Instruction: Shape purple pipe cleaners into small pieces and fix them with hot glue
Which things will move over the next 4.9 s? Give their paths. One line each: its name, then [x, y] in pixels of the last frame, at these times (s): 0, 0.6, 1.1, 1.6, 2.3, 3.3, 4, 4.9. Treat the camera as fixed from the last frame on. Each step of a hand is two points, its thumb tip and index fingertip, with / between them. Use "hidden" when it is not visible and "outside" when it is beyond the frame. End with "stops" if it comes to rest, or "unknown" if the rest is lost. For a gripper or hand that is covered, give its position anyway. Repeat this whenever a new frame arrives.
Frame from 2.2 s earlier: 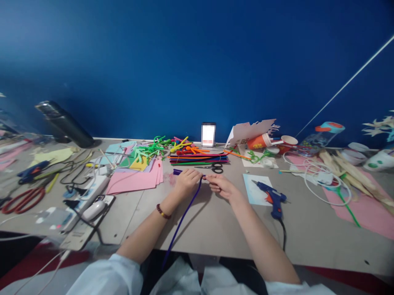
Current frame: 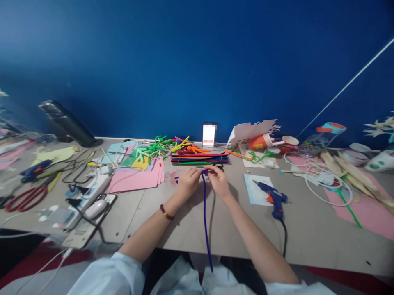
left hand: [199, 174]/[203, 172] [198, 175]/[203, 173] [198, 178]/[205, 176] [201, 172]/[204, 174] [205, 175]/[204, 181] [203, 178]/[206, 178] [203, 179]/[207, 179] [207, 177]/[209, 181]
right hand: [208, 173]/[205, 168] [204, 175]/[205, 177] [205, 175]/[206, 179] [209, 172]/[208, 172] stops

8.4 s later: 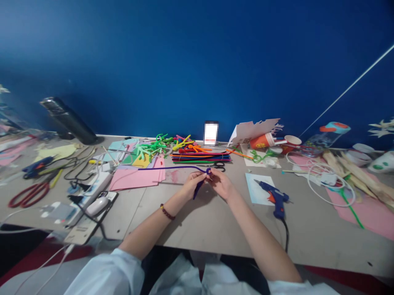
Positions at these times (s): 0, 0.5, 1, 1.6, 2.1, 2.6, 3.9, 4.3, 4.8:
left hand: [208, 174]/[209, 179] [203, 172]/[205, 172] [203, 174]/[206, 174] [204, 174]/[208, 173] [205, 177]/[209, 175] [207, 173]/[207, 175] [206, 174]/[207, 172] [204, 172]/[205, 169] [202, 171]/[203, 173]

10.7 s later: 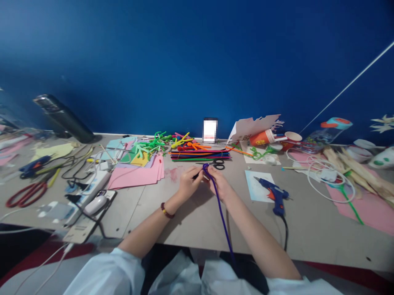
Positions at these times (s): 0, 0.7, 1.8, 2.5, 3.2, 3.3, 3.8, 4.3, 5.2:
right hand: [207, 168]/[207, 168] [210, 167]/[209, 167] [206, 168]/[206, 165] [207, 167]/[206, 168] [213, 163]/[211, 163] [214, 163]/[211, 164] [206, 168]/[205, 167] [206, 168]/[205, 169] [209, 166]/[208, 165]

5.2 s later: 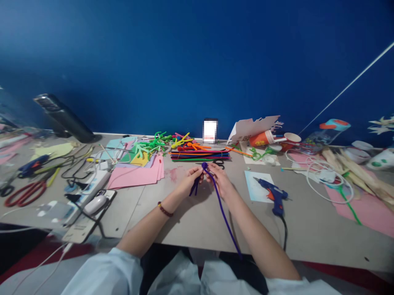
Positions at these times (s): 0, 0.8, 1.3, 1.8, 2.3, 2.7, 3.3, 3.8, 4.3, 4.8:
right hand: [209, 166]/[208, 165] [208, 167]/[208, 167] [208, 167]/[208, 166] [208, 168]/[207, 169] [209, 167]/[208, 169] [210, 168]/[211, 169] [211, 166]/[212, 170] [209, 169]/[209, 171] [206, 173]/[207, 174] [209, 167]/[209, 168]

